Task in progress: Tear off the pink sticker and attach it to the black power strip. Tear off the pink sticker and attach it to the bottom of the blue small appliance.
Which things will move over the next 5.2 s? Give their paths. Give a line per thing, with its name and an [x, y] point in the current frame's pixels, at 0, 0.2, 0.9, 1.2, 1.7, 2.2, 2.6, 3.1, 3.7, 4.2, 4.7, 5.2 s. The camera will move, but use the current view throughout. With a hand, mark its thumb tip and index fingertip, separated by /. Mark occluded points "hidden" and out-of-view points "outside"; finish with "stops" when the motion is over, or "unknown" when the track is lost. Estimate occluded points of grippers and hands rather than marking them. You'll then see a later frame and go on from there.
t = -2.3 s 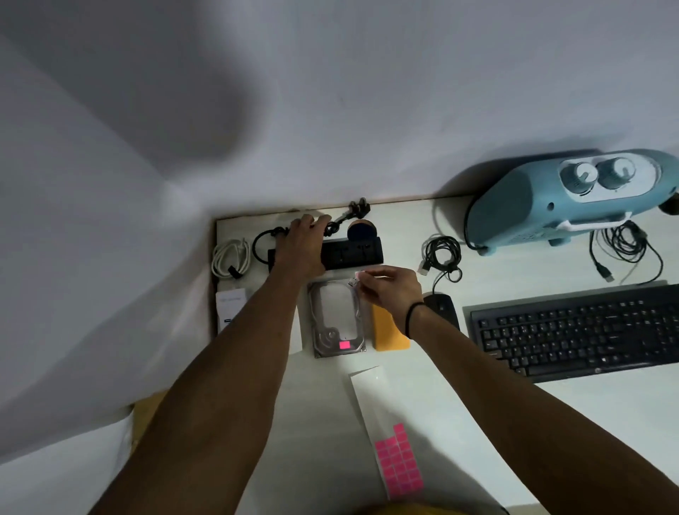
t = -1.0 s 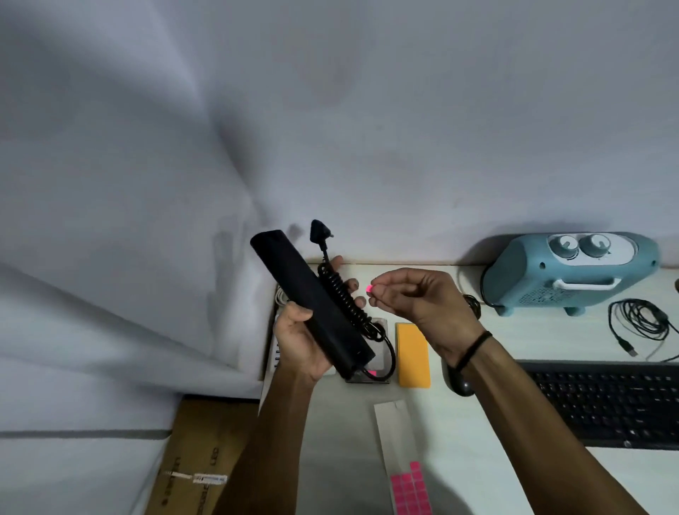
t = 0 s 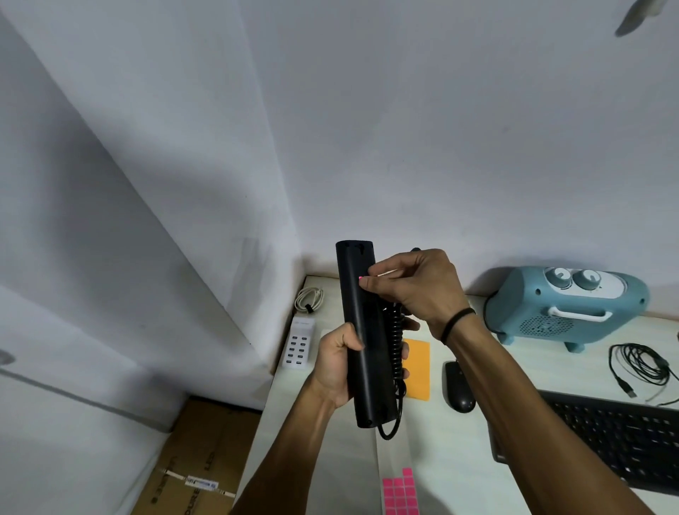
black power strip: [366, 333] [368, 338] [371, 331] [374, 332] [370, 326] [392, 289] [384, 298] [374, 306] stops
left hand: [371, 337]/[409, 323] [378, 344]/[412, 326] [374, 274]/[413, 303] [376, 281]/[408, 306] [389, 284]/[396, 302] [399, 304]/[398, 276] [393, 315]/[399, 288] [394, 319]/[399, 294] [395, 397]/[392, 383] outside/[396, 464] [382, 513]/[387, 483] [382, 504]/[389, 478]
right hand: [361, 280]/[372, 273] [357, 281]/[376, 270] [376, 281]/[381, 287] [375, 281]/[381, 287] [402, 271]/[394, 287] [425, 268]/[418, 281] [416, 297]/[416, 299] [414, 310]/[417, 306] [413, 397]/[411, 388] [415, 467]/[418, 479] [414, 492]/[412, 496] [395, 487]/[395, 492]

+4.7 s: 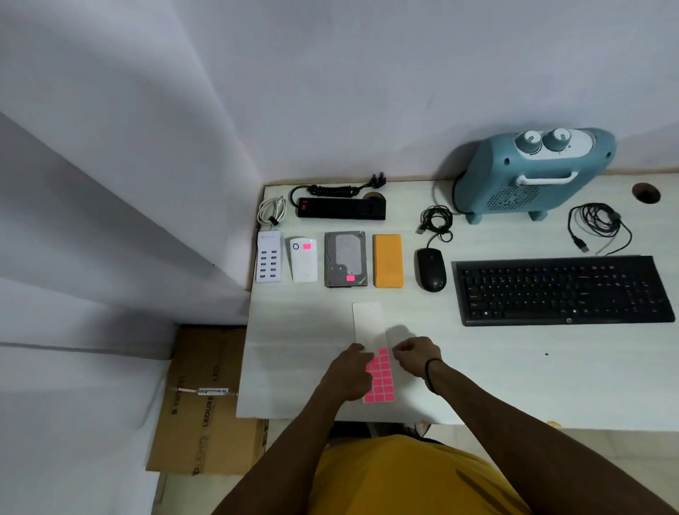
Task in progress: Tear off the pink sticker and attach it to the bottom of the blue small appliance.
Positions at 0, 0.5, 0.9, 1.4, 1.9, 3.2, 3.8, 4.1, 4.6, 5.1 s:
small pink sticker: [383, 353] [380, 341] [376, 305] [387, 281] [389, 287] hidden [480, 190] [503, 108] [517, 98] [520, 126]
sheet of pink stickers: [373, 350] [370, 340] [364, 313] [371, 276] [369, 289] [344, 309] stops
blue fan heater with cord: [534, 172] [534, 172] [534, 172] [534, 172] [534, 172] [534, 172] [534, 172] [532, 172] [525, 166] [526, 188]
left hand: [369, 374]/[371, 350] [368, 367]/[372, 346] [366, 309]/[364, 307] [375, 289]/[379, 291] [370, 299]/[373, 296] [415, 304]/[419, 305] [490, 184]/[487, 187] [519, 103]/[498, 114] [537, 94]/[515, 135] [536, 120]/[521, 147]
right hand: [395, 353]/[393, 356] [378, 352]/[378, 356] [376, 321]/[379, 318] [382, 290]/[387, 279] [391, 290]/[393, 290] [419, 301]/[415, 297] [557, 191]/[540, 205] [630, 115]/[610, 145] [595, 114]/[567, 141] [591, 136]/[570, 165]

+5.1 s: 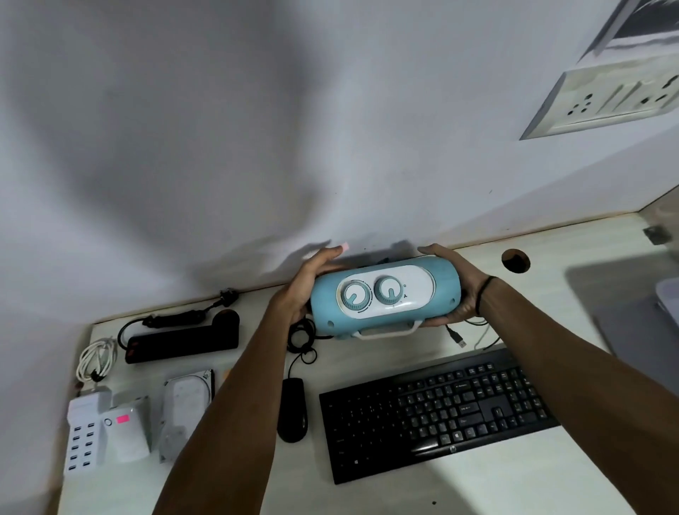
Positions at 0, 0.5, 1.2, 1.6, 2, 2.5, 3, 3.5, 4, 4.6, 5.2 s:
small pink sticker: [345, 246] [358, 277] [374, 399] [333, 391] [379, 361] [425, 332] [466, 306] [616, 336] hidden hidden hidden
blue fan heater with cord: [385, 296] [397, 305] [410, 308] [413, 312] [415, 338] [408, 336] [402, 343] [406, 339] [407, 355] [363, 289] [331, 241]
left hand: [346, 251]/[354, 267] [353, 287]/[363, 285] [375, 402]/[376, 339] [303, 401]/[300, 377] unknown
right hand: [418, 254]/[409, 283] [441, 289]/[415, 296] [482, 346]/[437, 283] [513, 420]/[504, 294] outside/[592, 347] outside/[601, 347] outside/[586, 364] outside/[568, 352] unknown

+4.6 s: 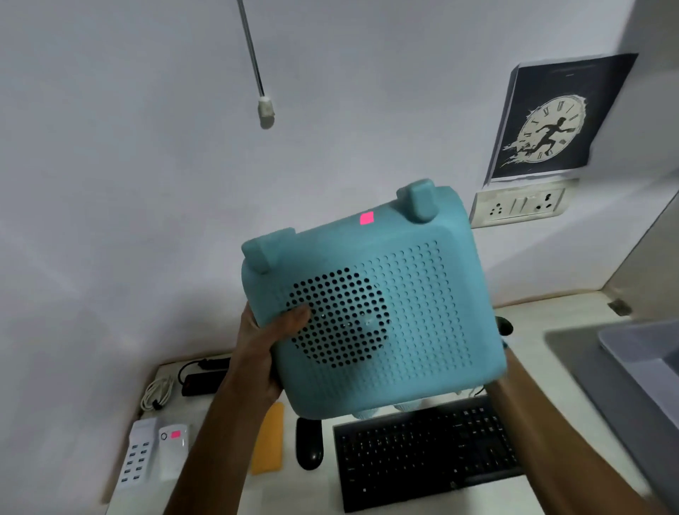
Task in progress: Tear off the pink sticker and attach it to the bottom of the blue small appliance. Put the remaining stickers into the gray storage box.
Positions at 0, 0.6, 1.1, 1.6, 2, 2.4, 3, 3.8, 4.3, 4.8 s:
blue fan heater with cord: [354, 294] [340, 278] [360, 342] [379, 353] [389, 353] [381, 341] [384, 336] [398, 308] stops

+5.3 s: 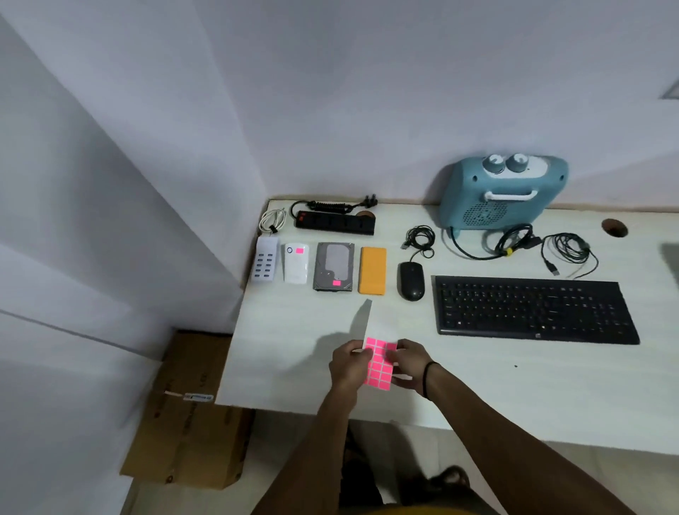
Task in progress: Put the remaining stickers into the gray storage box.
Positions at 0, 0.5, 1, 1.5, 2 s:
sheet of pink stickers: [375, 345] [568, 342] outside outside outside
left hand: [368, 350]/[369, 343] [548, 343]/[548, 333] outside outside outside
right hand: [390, 357]/[387, 352] [577, 366]/[567, 346] outside outside outside

